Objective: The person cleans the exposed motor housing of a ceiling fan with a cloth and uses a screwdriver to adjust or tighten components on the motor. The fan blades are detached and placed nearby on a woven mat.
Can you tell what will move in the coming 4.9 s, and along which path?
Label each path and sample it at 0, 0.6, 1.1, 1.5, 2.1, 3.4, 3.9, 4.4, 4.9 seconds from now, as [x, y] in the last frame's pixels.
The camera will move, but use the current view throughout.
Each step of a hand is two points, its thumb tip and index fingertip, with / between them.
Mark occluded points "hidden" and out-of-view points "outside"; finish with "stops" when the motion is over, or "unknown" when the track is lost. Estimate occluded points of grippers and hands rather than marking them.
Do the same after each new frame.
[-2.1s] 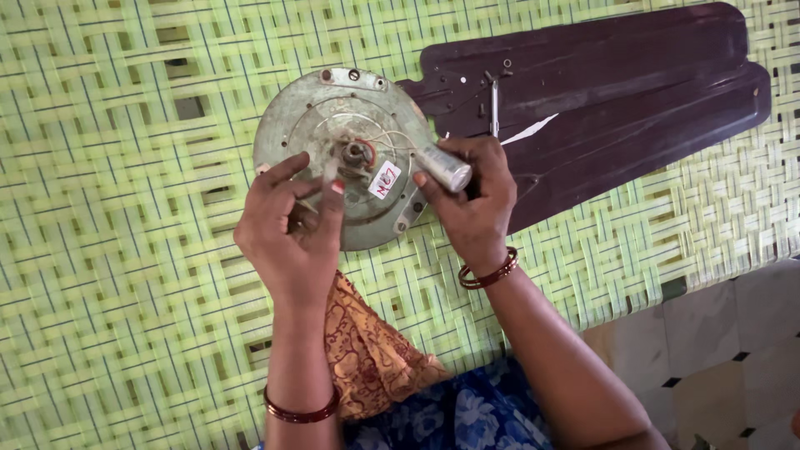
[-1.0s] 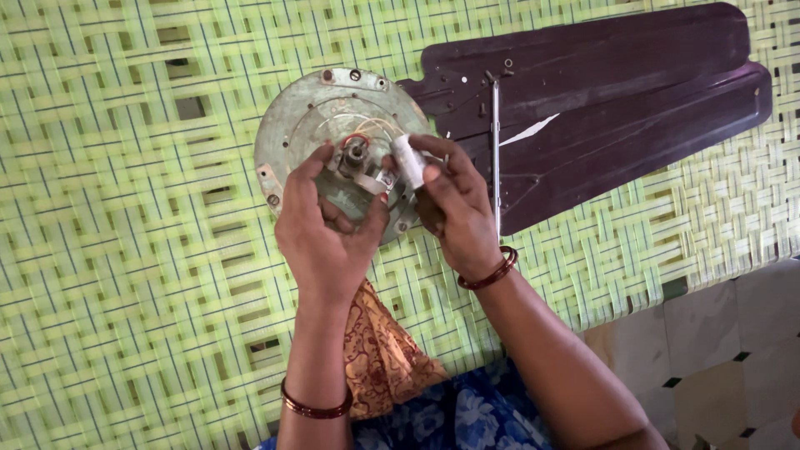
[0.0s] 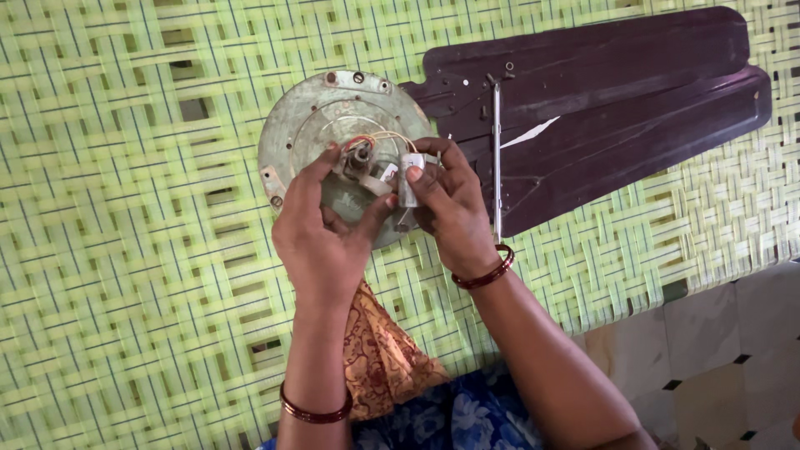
silver cylindrical capacitor: [411, 180] [414, 192] [413, 184] [407, 193] [401, 175] [372, 193] [370, 201] [378, 195] [389, 177]
small black-handled screwdriver: hidden [443, 174] [440, 174] [435, 171] [425, 163] hidden hidden hidden hidden
left hand: [393, 199]/[335, 149] [394, 194]/[352, 170] [388, 195]/[357, 174] [386, 196]/[353, 176] [380, 200]/[351, 182] [379, 208]/[353, 186] [385, 209]/[359, 194] [387, 231]/[357, 183] [400, 204]/[349, 181]
right hand: [413, 172]/[414, 148] [416, 186]/[408, 171] [411, 180]/[407, 159] [411, 179]/[406, 171] [415, 163]/[409, 166] [400, 186]/[400, 199] [399, 189]/[398, 180] [413, 176]/[407, 146] [418, 169]/[413, 155]

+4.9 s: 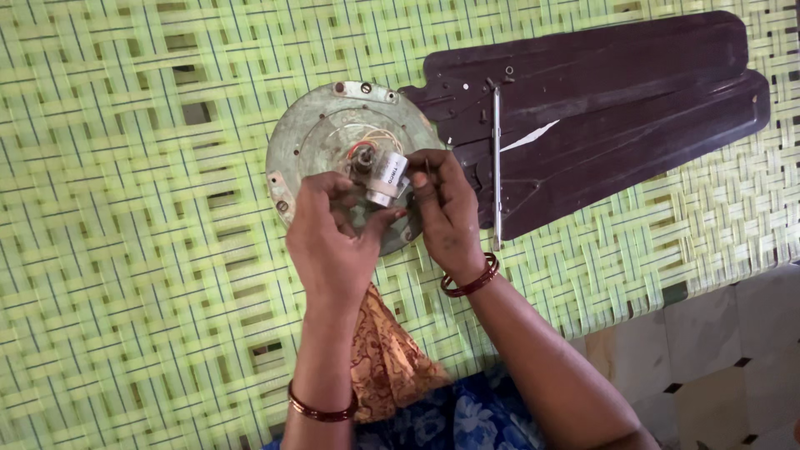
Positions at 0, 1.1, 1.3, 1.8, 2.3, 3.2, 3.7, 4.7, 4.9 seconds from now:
silver cylindrical capacitor: [388, 179] [354, 195] [356, 193] [357, 196] [359, 197] [391, 184] [389, 183] [376, 140] [377, 141]
small black-handled screwdriver: hidden hidden hidden hidden hidden [451, 167] [442, 169] [424, 175] [429, 174]
left hand: [399, 206]/[349, 182] [343, 209]/[335, 176] [349, 210]/[336, 176] [339, 224]/[329, 175] [345, 217]/[336, 176] [378, 224]/[318, 170] [383, 221]/[349, 154] [376, 200]/[340, 147] [378, 200]/[342, 146]
right hand: [417, 171]/[411, 158] [417, 176]/[412, 161] [405, 190]/[403, 172] [379, 217]/[394, 188] [383, 211]/[395, 184] [442, 189]/[434, 172] [439, 177]/[437, 156] [444, 182]/[447, 172] [451, 178]/[452, 167]

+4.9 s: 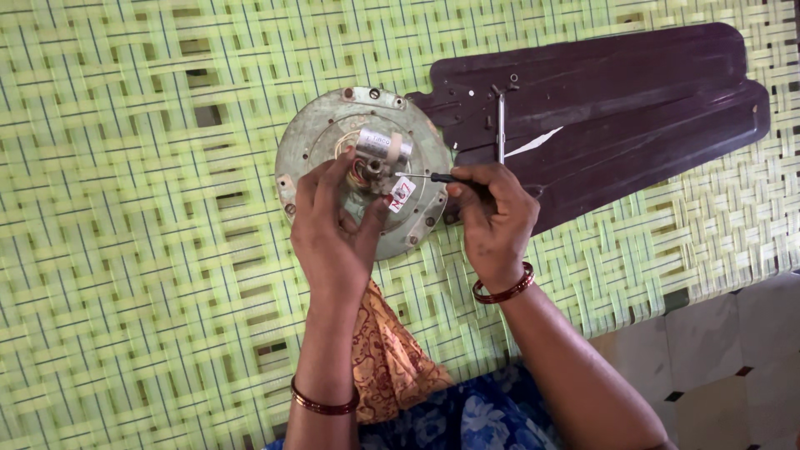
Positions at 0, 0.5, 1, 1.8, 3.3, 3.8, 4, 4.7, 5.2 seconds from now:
small black-handled screwdriver: [435, 177] [432, 180] [429, 185] [419, 186] [409, 193] stops
left hand: [384, 203]/[350, 149] [383, 203]/[348, 151] [384, 203]/[350, 153] [381, 204]/[360, 158] stops
right hand: [456, 182]/[458, 172] [453, 184]/[457, 176] [435, 195]/[430, 176] [421, 188]/[416, 183] [408, 197]/[402, 190] [404, 197]/[411, 189] [409, 197]/[404, 193] [408, 197]/[401, 199] [408, 196]/[391, 217]

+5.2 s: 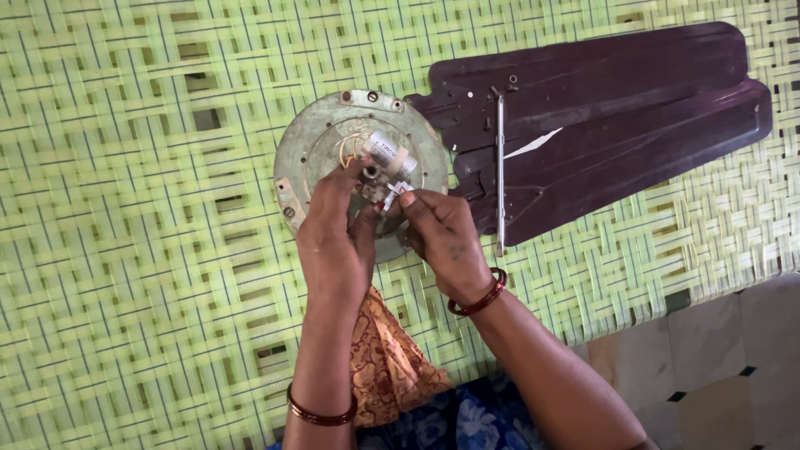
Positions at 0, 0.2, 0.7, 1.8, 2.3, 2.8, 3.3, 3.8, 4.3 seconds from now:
silver cylindrical capacitor: [389, 154] [390, 154] [387, 150] [390, 153] [375, 150] [361, 150] stops
small black-handled screwdriver: [405, 194] [405, 194] [406, 191] [400, 205] [507, 160] [486, 166] [460, 158] stops
long silver screwdriver shaft: [500, 174] [500, 174] [500, 174] [500, 174] [500, 174] [500, 174] [499, 170] [499, 181] [529, 162]
left hand: [369, 204]/[362, 159] [369, 204]/[362, 160] [374, 202]/[363, 161] [371, 203]/[364, 162] [379, 208]/[353, 181] stops
right hand: [406, 196]/[389, 218] [408, 196]/[391, 221] [414, 190]/[400, 214] [403, 206]/[396, 206] [490, 173]/[511, 163] [477, 165]/[486, 159] [478, 162]/[498, 165] [491, 179]/[505, 182] [529, 150]/[524, 166]

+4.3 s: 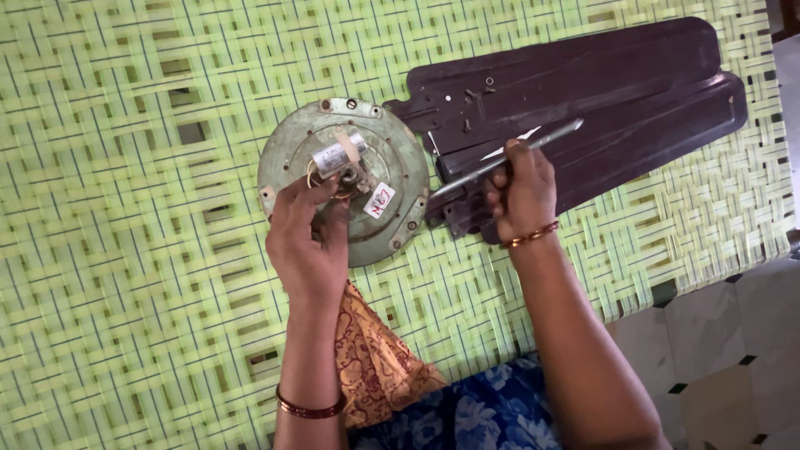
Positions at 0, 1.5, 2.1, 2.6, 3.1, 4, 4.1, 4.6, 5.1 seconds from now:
silver cylindrical capacitor: [340, 153] [361, 153] stops
long silver screwdriver shaft: [505, 159] [477, 186] [467, 189] [479, 183] [490, 180] [500, 164] [498, 165] [496, 157] [495, 151]
left hand: [338, 207]/[331, 187] [367, 204]/[328, 157] [363, 199]/[325, 154] [373, 208]/[307, 155] [373, 210]/[309, 155] [366, 207]/[308, 158] [362, 208]/[314, 162] [367, 205]/[327, 168] [235, 231]/[230, 200]
right hand: [508, 148]/[504, 164] [457, 182]/[449, 179] [455, 181]/[445, 186] [481, 170]/[472, 173] [477, 169]/[470, 176] [502, 155]/[480, 154] [501, 156]/[484, 160] [509, 157]/[482, 163] [368, 318]/[378, 308]

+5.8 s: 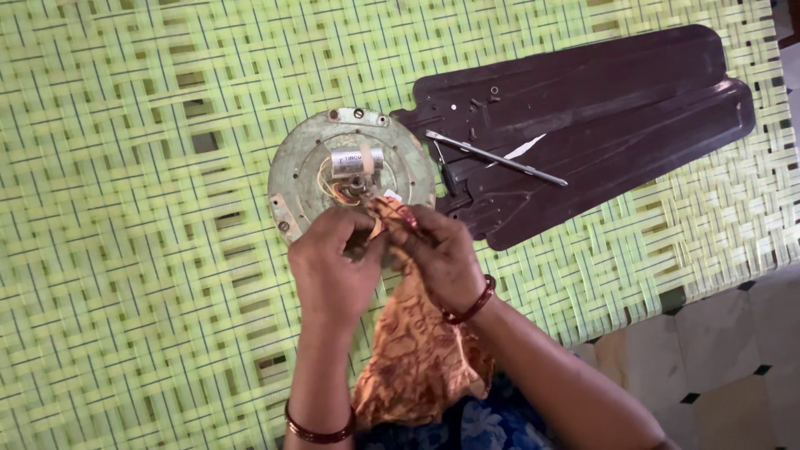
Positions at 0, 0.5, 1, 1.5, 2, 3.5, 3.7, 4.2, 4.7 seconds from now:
silver cylindrical capacitor: [358, 161] [358, 161] [358, 161] [376, 172] [381, 193] [352, 215] [350, 211] stops
orange patterned cloth: [419, 337] [427, 338] [425, 337] [427, 333] [427, 326] [435, 336] [435, 328] [433, 345] [428, 352]
left hand: [383, 235]/[371, 226] [355, 209]/[333, 172] [350, 201]/[319, 167] [367, 209]/[327, 171] [385, 221]/[348, 175] [335, 219]/[328, 174] [327, 215]/[332, 178] [319, 223]/[333, 182] [320, 227]/[333, 179]
right hand: [398, 232]/[393, 225] [417, 209]/[399, 187] [402, 212]/[395, 197] [414, 205]/[410, 186] [417, 200]/[408, 172] [430, 207]/[408, 192] [429, 197]/[413, 170] [407, 235]/[391, 227] [389, 237]/[386, 219]

